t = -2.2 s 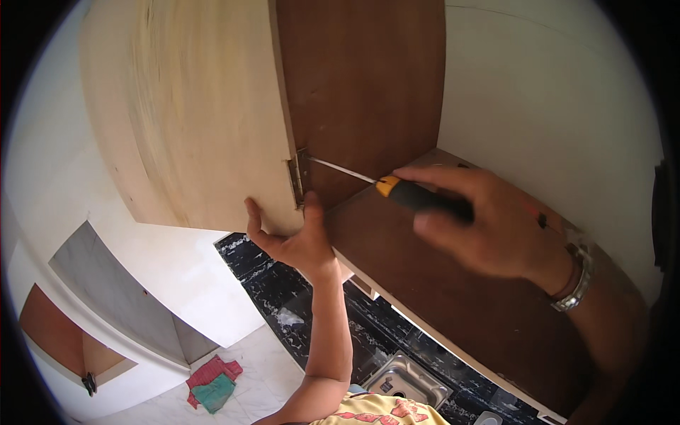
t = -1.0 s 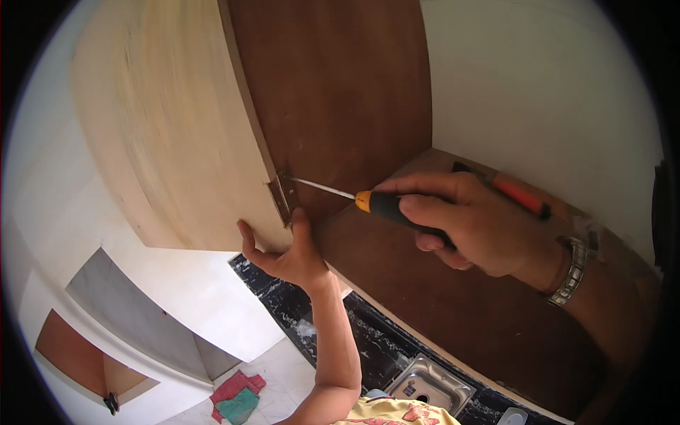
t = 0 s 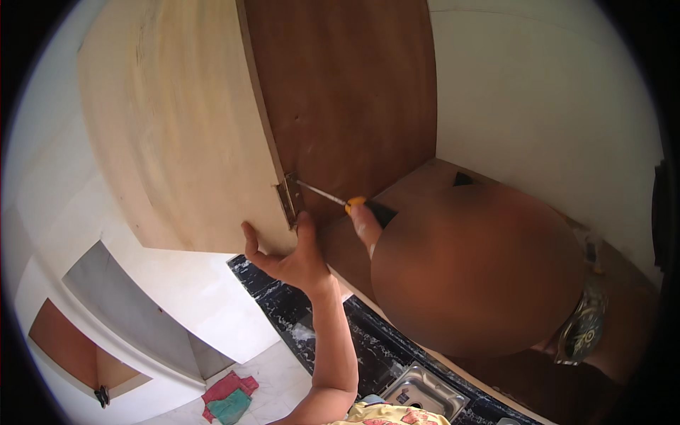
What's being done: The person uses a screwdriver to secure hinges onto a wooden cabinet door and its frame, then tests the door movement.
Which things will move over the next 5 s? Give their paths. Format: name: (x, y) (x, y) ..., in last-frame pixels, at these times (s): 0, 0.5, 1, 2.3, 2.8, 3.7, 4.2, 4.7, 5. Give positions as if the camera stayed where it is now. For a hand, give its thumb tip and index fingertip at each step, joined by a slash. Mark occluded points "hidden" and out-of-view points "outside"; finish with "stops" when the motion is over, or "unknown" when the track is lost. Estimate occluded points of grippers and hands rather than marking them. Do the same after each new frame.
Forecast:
black and yellow screwdriver: (355, 205) (358, 203) (366, 203) (360, 206) (366, 203) (356, 218) (356, 219) (362, 207) (413, 271)
right hand: (419, 252)/(384, 218) (411, 243)/(374, 207) (410, 230)/(381, 202) (393, 229)/(373, 198) (422, 235)/(390, 197) (393, 233)/(375, 204) (390, 260)/(367, 223) (400, 231)/(377, 203) (460, 302)/(427, 261)

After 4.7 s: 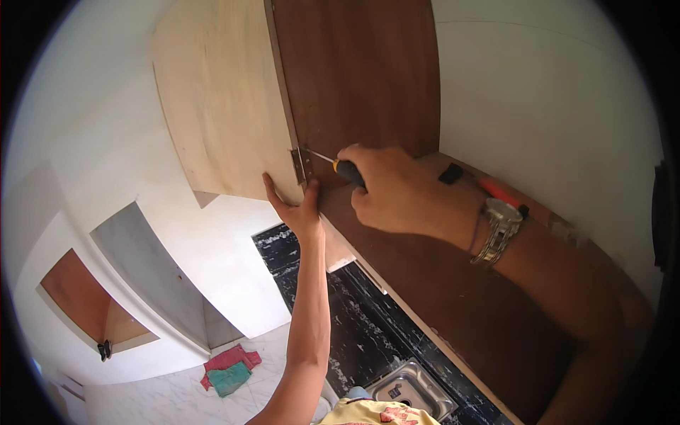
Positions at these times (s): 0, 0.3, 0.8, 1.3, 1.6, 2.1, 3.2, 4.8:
black and yellow screwdriver: (339, 166) (365, 208) (407, 230) (419, 218) (496, 99) (527, 85) (391, 205) (348, 169)
wooden cabinet door with cream handle: (223, 90) (223, 90) (223, 90) (223, 90) (223, 90) (223, 90) (223, 90) (230, 117)
left hand: (314, 182)/(268, 174) (314, 186)/(269, 175) (310, 187)/(269, 182) (301, 215)/(283, 206) (414, 174)/(419, 166) (417, 153)/(418, 153) (325, 185)/(332, 176) (262, 191)/(279, 175)
right hand: (363, 184)/(353, 166) (406, 245)/(376, 203) (438, 267)/(420, 229) (439, 257)/(423, 218) (522, 126)/(507, 102) (553, 107)/(537, 87) (431, 239)/(407, 196) (382, 196)/(358, 165)

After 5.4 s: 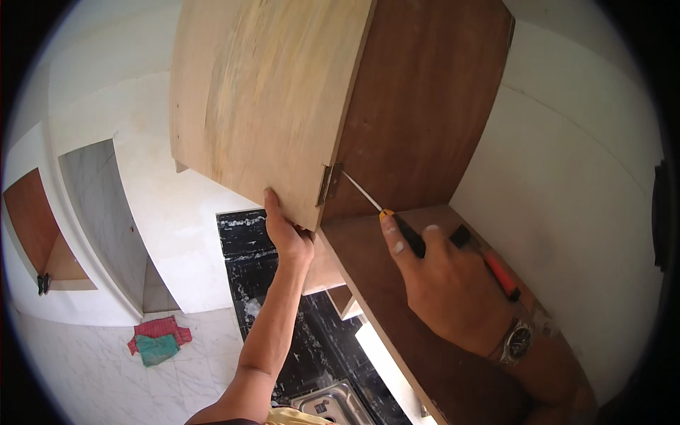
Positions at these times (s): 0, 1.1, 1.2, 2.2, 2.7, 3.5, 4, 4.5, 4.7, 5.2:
black and yellow screwdriver: (387, 216) (469, 294) (471, 298) (503, 337) (488, 281) hidden hidden hidden hidden hidden
wooden cabinet door with cream handle: (266, 90) (262, 72) (250, 75) (167, 91) (132, 54) hidden hidden hidden hidden (636, 327)
left hand: (268, 191)/(287, 179) (171, 179)/(183, 176) (161, 186)/(173, 179) (86, 340)/(113, 352) (217, 408)/(213, 394) (458, 421)/(475, 400) outside/(467, 416) outside/(443, 419) outside/(442, 421) outside
right hand: (416, 258)/(397, 217) (486, 323)/(491, 285) (487, 325)/(492, 289) (507, 365)/(518, 330) (504, 315)/(507, 284) (511, 338)/(513, 308) (493, 344)/(497, 314) (509, 344)/(511, 321) (512, 345)/(513, 322) (481, 398)/(490, 339)

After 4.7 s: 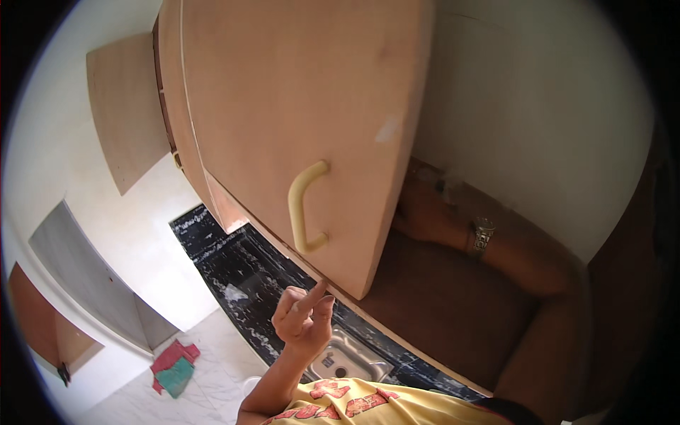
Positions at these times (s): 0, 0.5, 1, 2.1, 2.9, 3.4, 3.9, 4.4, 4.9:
wooden cabinet door with cream handle: (303, 101) (267, 84) (265, 89) (259, 93) (312, 101) (334, 96) (338, 71) (319, 52) (310, 21)
left hand: (330, 296)/(321, 280) (328, 286)/(303, 302) (324, 283)/(306, 297) (329, 289)/(316, 306) (339, 296)/(333, 318) (360, 296)/(342, 327) (370, 296)/(352, 326) (371, 290)/(359, 314) (342, 282)/(322, 314)
right hand: (386, 205)/(374, 183) (359, 254)/(343, 198) (352, 260)/(335, 201) (350, 267)/(322, 212) (370, 263)/(343, 220) (375, 260)/(354, 222) (380, 253)/(362, 213) (380, 248)/(363, 211) (361, 249)/(344, 215)

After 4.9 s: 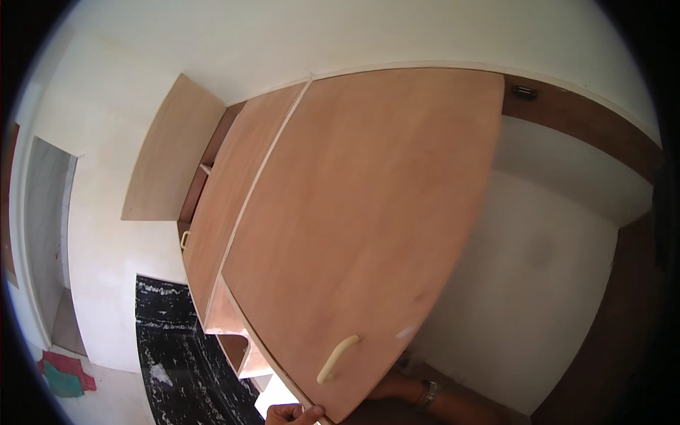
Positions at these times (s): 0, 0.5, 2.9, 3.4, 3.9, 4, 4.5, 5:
wooden cabinet door with cream handle: (361, 212) (359, 208) (351, 224) (349, 258) (365, 212) (360, 204) (365, 211) (199, 155)
left hand: (323, 407)/outside (265, 381)/(279, 402) (334, 404)/(332, 400) (327, 403)/(328, 400) (321, 386)/(319, 383) (313, 389)/(311, 386) (318, 387)/(318, 383) (92, 329)/(92, 315)
right hand: (336, 391)/(328, 363) (341, 374)/(338, 355) unknown

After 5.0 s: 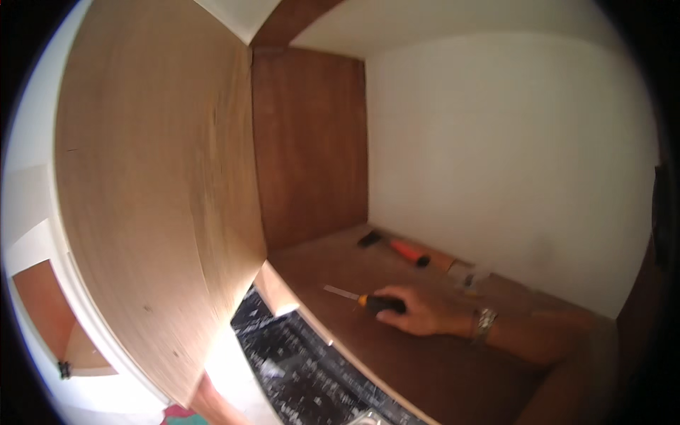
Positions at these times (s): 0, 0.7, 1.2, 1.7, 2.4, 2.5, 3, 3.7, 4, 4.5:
black and yellow screwdriver: (364, 301) (374, 298) (336, 280) (309, 268) (312, 262) (308, 260) (300, 255) (292, 255) (282, 258) (292, 253)
wooden cabinet door with cream handle: (159, 181) (175, 175) (191, 206) stops
left hand: (171, 355)/(169, 344) (144, 287)/(144, 277) (187, 282)/(188, 279) (268, 249)/(274, 247) (276, 242)/(280, 240) (278, 238)/(281, 236) (281, 233)/(282, 227) (282, 233)/(283, 227) (274, 240)/(273, 233) (277, 241)/(277, 235)
right hand: (378, 320)/(373, 300) (390, 314)/(384, 296) (357, 298)/(349, 273) (326, 281)/(322, 262) (325, 272)/(321, 254) (322, 270)/(322, 254) (315, 269)/(313, 251) (305, 271)/(304, 253) (296, 277)/(300, 264) (303, 283)/(300, 256)

